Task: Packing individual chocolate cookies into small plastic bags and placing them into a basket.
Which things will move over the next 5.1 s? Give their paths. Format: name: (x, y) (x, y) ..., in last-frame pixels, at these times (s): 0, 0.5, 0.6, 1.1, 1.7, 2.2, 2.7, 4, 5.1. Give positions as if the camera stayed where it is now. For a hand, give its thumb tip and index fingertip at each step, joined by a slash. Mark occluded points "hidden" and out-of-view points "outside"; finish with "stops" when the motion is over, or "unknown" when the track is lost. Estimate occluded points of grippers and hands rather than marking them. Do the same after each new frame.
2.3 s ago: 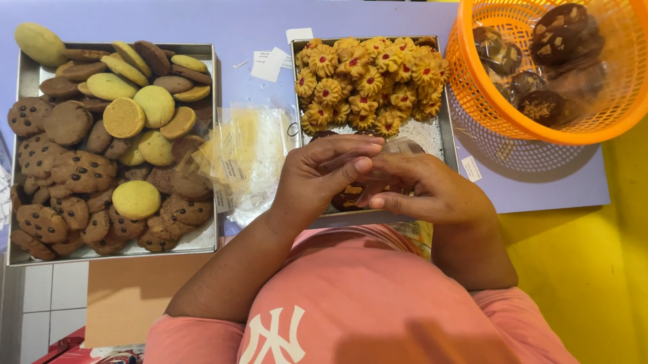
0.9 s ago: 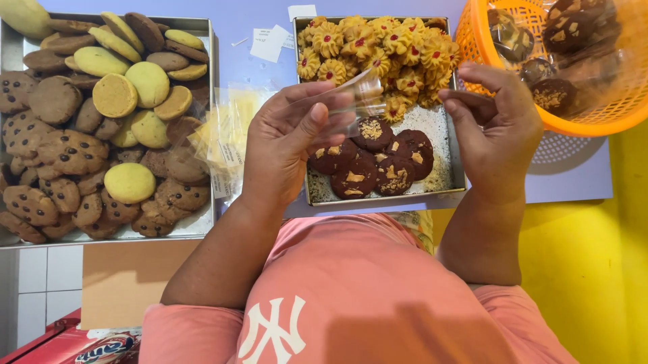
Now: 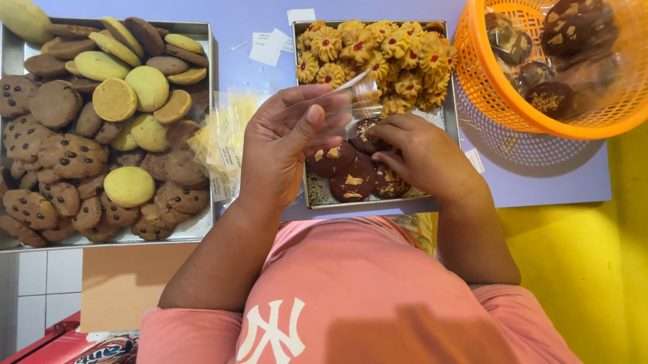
chocolate cookie with crumb topping: (369, 133) (372, 132) (375, 133) (415, 102) (437, 107) (431, 101) (416, 106) (369, 131) (345, 123)
small clear plastic bag: (339, 104) (343, 108) (343, 105) (354, 104) (364, 113) (363, 110) (369, 109) (370, 118) (357, 113)
left hand: (320, 112)/(326, 92) (326, 113)/(332, 94) (326, 112)/(332, 92) (335, 109)/(342, 90) (353, 121)/(356, 102) (353, 119)/(357, 95) (360, 123)/(362, 97) (350, 113)/(372, 103) (336, 107)/(357, 90)
right hand: (374, 156)/(369, 133) (375, 144)/(374, 131) (379, 134)/(379, 125) (423, 107)/(423, 93) (462, 113)/(478, 89) (458, 108)/(472, 86) (442, 109)/(455, 88) (412, 114)/(410, 96) (461, 208)/(468, 165)

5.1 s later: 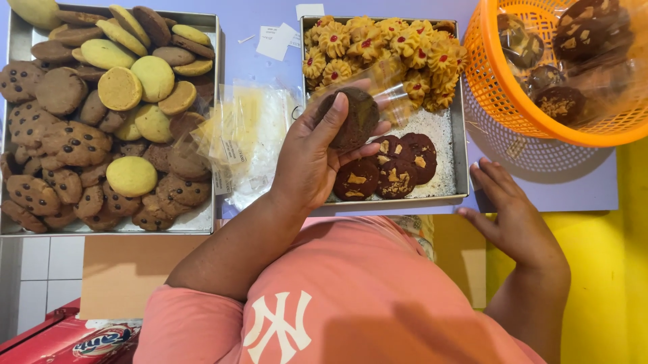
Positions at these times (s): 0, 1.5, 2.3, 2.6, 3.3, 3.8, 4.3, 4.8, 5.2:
chocolate cookie with crumb topping: (349, 118) (349, 123) (356, 123) (358, 125) (362, 127) (360, 127) (358, 130) (358, 126) (359, 124)
small clear plastic bag: (362, 109) (361, 111) (369, 114) (370, 114) (372, 118) (368, 120) (364, 122) (362, 119) (366, 116)
white printed paper label: hidden (417, 108) (402, 115) (396, 115) (385, 125) (369, 125) (362, 125) (352, 131) (352, 130)
left hand: (342, 102)/(364, 86) (331, 102)/(363, 89) (338, 103)/(374, 90) (336, 101)/(369, 94) (345, 102)/(383, 93) (335, 95)/(383, 92) (332, 97)/(380, 92) stops
right hand: (464, 211)/(473, 168) (427, 107)/(451, 86) (411, 113)/(428, 92) (415, 115)/(427, 105) (405, 122)/(421, 100) (389, 121)/(422, 70) (402, 117)/(421, 75) (420, 155)/(400, 95) (420, 161)/(402, 100)

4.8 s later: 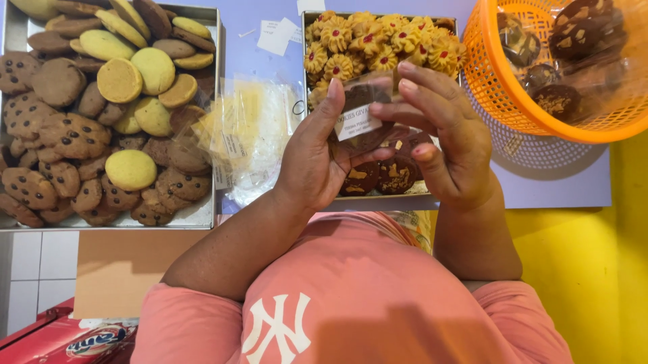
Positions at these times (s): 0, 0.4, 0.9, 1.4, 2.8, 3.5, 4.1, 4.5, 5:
chocolate cookie with crumb topping: (362, 118) (363, 116) (359, 122) (365, 136) (385, 178) (388, 158) (392, 150) (396, 148) (405, 136)
small clear plastic bag: (368, 110) (373, 107) (375, 112) (388, 130) (391, 179) (395, 156) (399, 150) (402, 142) (412, 125)
white printed paper label: (357, 122) (358, 122) (349, 127) (355, 139) hidden hidden hidden hidden hidden
left hand: (337, 83)/(382, 82) (339, 85)/(380, 84) (371, 114)/(383, 90) (380, 127)/(389, 104) (392, 157)/(407, 144) (384, 158)/(387, 117) (401, 167)/(403, 136) (399, 157)/(401, 127) (387, 118)/(406, 104)
right hand: (427, 145)/(407, 86) (427, 152)/(408, 91) (492, 97)/(500, 70) (447, 122)/(438, 114) (412, 186)/(394, 177) (407, 167)/(408, 150) (410, 159)/(414, 133) (420, 163)/(432, 147) (436, 131)/(443, 126)

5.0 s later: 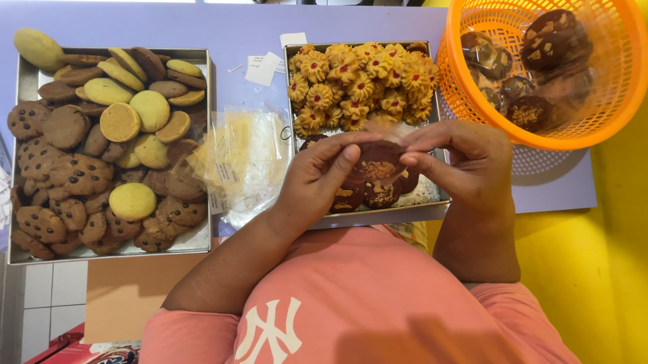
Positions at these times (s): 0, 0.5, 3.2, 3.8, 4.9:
chocolate cookie with crumb topping: (377, 163) (384, 155) (522, 37) stops
small clear plastic bag: (379, 155) (385, 146) (525, 39) stops
left hand: (358, 148)/(376, 134) (356, 139)/(373, 125) (261, 157)/(274, 168) (277, 168)/(271, 146) (251, 154)/(248, 154)
right hand: (406, 156)/(411, 151) (409, 132)/(415, 123) (521, 7)/(508, 53) (381, 158)/(369, 155) (379, 173)/(370, 171)

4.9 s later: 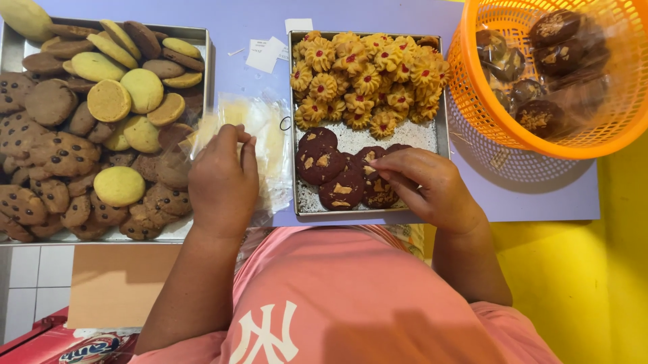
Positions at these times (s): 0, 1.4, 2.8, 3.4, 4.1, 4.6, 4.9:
small clear plastic bag: (243, 136) (367, 140) (370, 135) (361, 146) (363, 133) (325, 111) (327, 107)
left hand: (248, 140)/(244, 140) (355, 142)/(353, 141) (332, 125)/(357, 110) (324, 129)/(379, 110) (344, 128)/(366, 122) (312, 112)/(307, 118) (306, 104)/(303, 113)
right hand: (383, 170)/(373, 167) (384, 126)/(412, 91) (381, 177)/(356, 134) (368, 188)/(328, 149) (368, 157)/(341, 152) (426, 122)/(414, 130) (355, 156)/(348, 137)

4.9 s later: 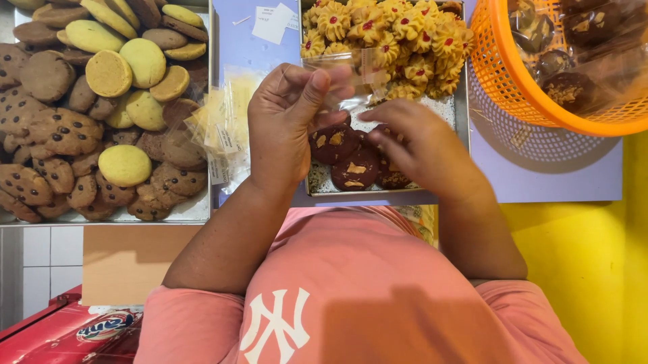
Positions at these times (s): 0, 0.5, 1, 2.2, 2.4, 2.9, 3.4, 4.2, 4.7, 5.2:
small clear plastic bag: (346, 79) (336, 70) (336, 51) (328, 59) (329, 57) (351, 69) (357, 78) (347, 87) (341, 91) (345, 86)
chocolate cookie with nut pieces: hidden (356, 146) (345, 135) (352, 150) (385, 132) (451, 76) (451, 70) (443, 71) (441, 74) (432, 69)
left hand: (324, 76)/(320, 87) (312, 71)/(306, 87) (300, 73)/(305, 71) (313, 77)/(305, 77) (312, 77)/(305, 77) (333, 87)/(325, 85) (337, 96)/(325, 95) (340, 99)/(314, 105) (337, 102)/(321, 103) (343, 102)/(334, 96)
right hand: (372, 134)/(364, 114) (336, 148)/(350, 140) (362, 145)/(361, 129) (371, 145)/(366, 114) (408, 131)/(419, 96) (482, 88)/(537, 57) (483, 83)/(527, 57) (474, 83)/(512, 66) (470, 88)/(509, 71) (459, 87)/(497, 79)

